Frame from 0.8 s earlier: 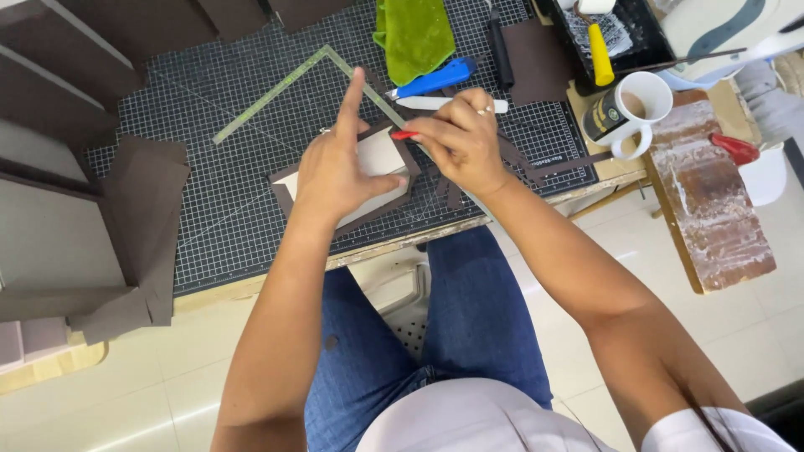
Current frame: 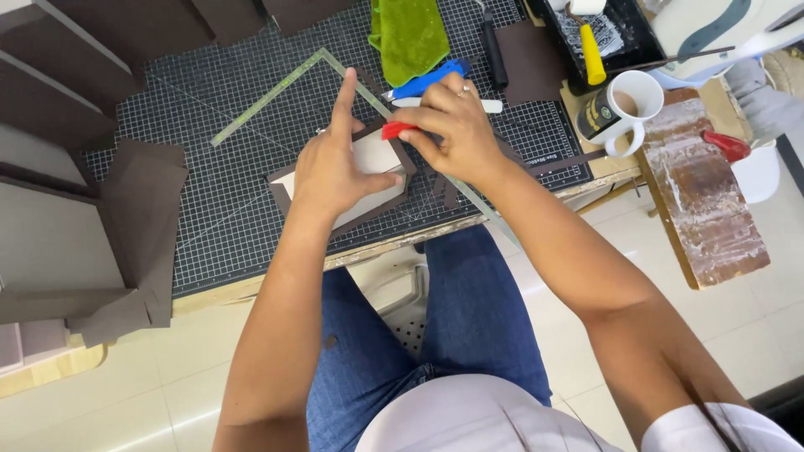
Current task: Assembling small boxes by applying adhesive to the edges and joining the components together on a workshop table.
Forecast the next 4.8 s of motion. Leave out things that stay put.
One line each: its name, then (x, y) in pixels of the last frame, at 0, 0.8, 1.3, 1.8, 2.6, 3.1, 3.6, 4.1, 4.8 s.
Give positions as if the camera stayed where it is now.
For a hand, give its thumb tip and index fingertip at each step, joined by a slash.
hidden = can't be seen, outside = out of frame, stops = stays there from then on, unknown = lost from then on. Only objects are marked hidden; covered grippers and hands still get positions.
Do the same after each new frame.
red plastic scraper: (397, 129) (413, 125) (392, 101) (387, 129) (482, 138) (486, 156) stops
left hand: (399, 182)/(348, 73) (399, 184)/(353, 73) (400, 190)/(355, 75) (398, 185)/(354, 74) (402, 184)/(360, 77) (338, 228)/(322, 113) (329, 213)/(328, 158) (361, 210)/(351, 129) (331, 251)/(286, 151)
right hand: (403, 134)/(393, 125) (406, 131)/(407, 117) (389, 106)/(390, 94) (392, 130)/(387, 124) (472, 148)/(478, 118) (387, 193)/(379, 117) (372, 202)/(342, 156) (381, 220)/(359, 107) (384, 221)/(396, 123)

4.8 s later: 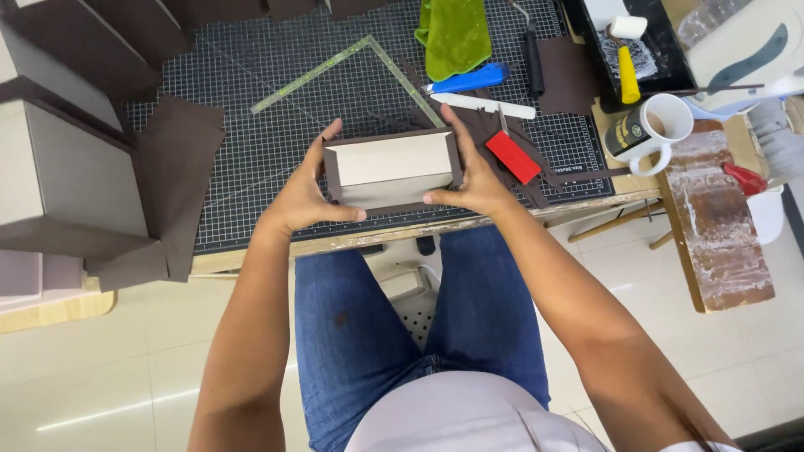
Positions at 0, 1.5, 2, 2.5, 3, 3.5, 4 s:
small cardboard box with brown paper edges: (392, 172) (410, 216) (384, 208) (356, 179) stops
red plastic scraper: (513, 157) (513, 157) (513, 157) (513, 157) (505, 153) (555, 146) (550, 142)
left hand: (366, 224)/(335, 122) (352, 267)/(304, 154) (357, 217)/(302, 176) (333, 193)/(278, 184) (336, 212)/(272, 184) (406, 198)/(398, 160) (368, 197)/(387, 185)
right hand: (419, 202)/(443, 109) (512, 151)/(467, 133) (422, 220)/(432, 180) (378, 171)/(393, 152) (470, 143)/(485, 128) (543, 154)/(561, 147) (519, 156)/(529, 150)

